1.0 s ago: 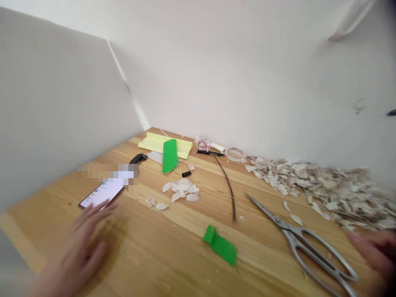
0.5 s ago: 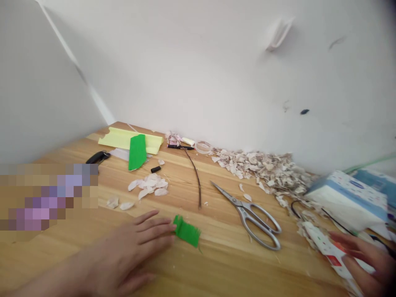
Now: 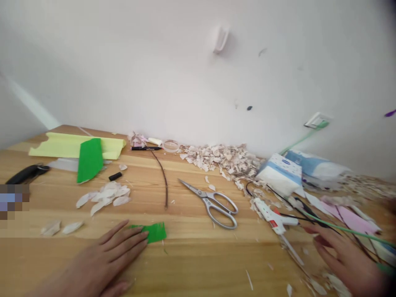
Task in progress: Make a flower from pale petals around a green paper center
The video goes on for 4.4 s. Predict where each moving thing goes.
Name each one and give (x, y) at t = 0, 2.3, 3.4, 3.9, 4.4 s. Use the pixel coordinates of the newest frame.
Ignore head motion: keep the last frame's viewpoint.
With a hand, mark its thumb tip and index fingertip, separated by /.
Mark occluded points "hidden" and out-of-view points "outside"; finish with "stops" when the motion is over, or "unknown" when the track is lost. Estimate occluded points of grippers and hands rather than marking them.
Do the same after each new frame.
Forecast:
small green paper strip: (150, 233) (153, 224) (160, 218) (160, 218) (156, 232)
white hot glue gun: (272, 218) (200, 227) (219, 269) (252, 226) (221, 223)
pale petal scrap: hidden (173, 223) (187, 231) hidden hidden
left hand: (127, 276)/(151, 242) (156, 227)/(156, 218) (194, 228)/(188, 236) unknown
right hand: (315, 238)/(304, 228) (195, 235)/(201, 255) (243, 268)/(219, 246) (239, 228)/(239, 213) (216, 232)/(212, 241)

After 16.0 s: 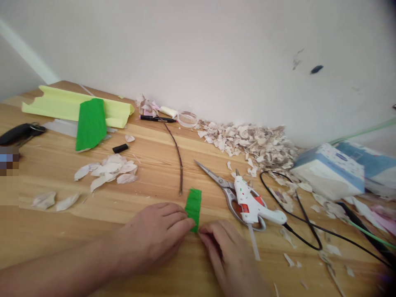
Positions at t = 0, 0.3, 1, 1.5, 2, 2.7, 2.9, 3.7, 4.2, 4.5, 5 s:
left hand: (182, 233)/(193, 228) (183, 237)/(195, 234) (184, 236)/(197, 234) (185, 237)/(191, 241) (187, 232)/(192, 233) (188, 230)/(194, 235) (190, 230)/(195, 234) (189, 229)/(194, 231) (186, 228)/(190, 231) (186, 227)/(191, 229) (187, 229)/(197, 231)

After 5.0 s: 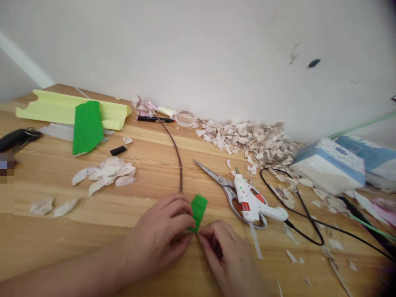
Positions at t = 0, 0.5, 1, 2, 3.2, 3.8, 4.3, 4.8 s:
small green paper strip: (198, 213) (199, 213) (192, 216) (191, 214) (190, 215) stops
left hand: (187, 230)/(198, 232) (187, 229)/(195, 235) (187, 233)/(194, 235) (187, 230)/(195, 232) (185, 228)/(190, 229) (186, 235)/(193, 235) stops
right hand: (206, 235)/(202, 244) (207, 239)/(197, 238) (207, 238)/(196, 241) (205, 235)/(196, 238) (203, 234)/(201, 239) unknown

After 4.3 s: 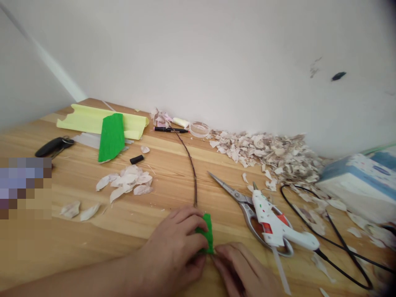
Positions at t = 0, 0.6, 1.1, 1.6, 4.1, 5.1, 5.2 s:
small green paper strip: (207, 233) (206, 233) (207, 234) (206, 230) (200, 230) (200, 237) (201, 237)
left hand: (203, 252)/(210, 252) (204, 250)/(210, 253) (201, 249)/(211, 251) (191, 263)/(217, 252) (210, 257)/(207, 248) (192, 225)/(189, 243) (196, 230)/(192, 246)

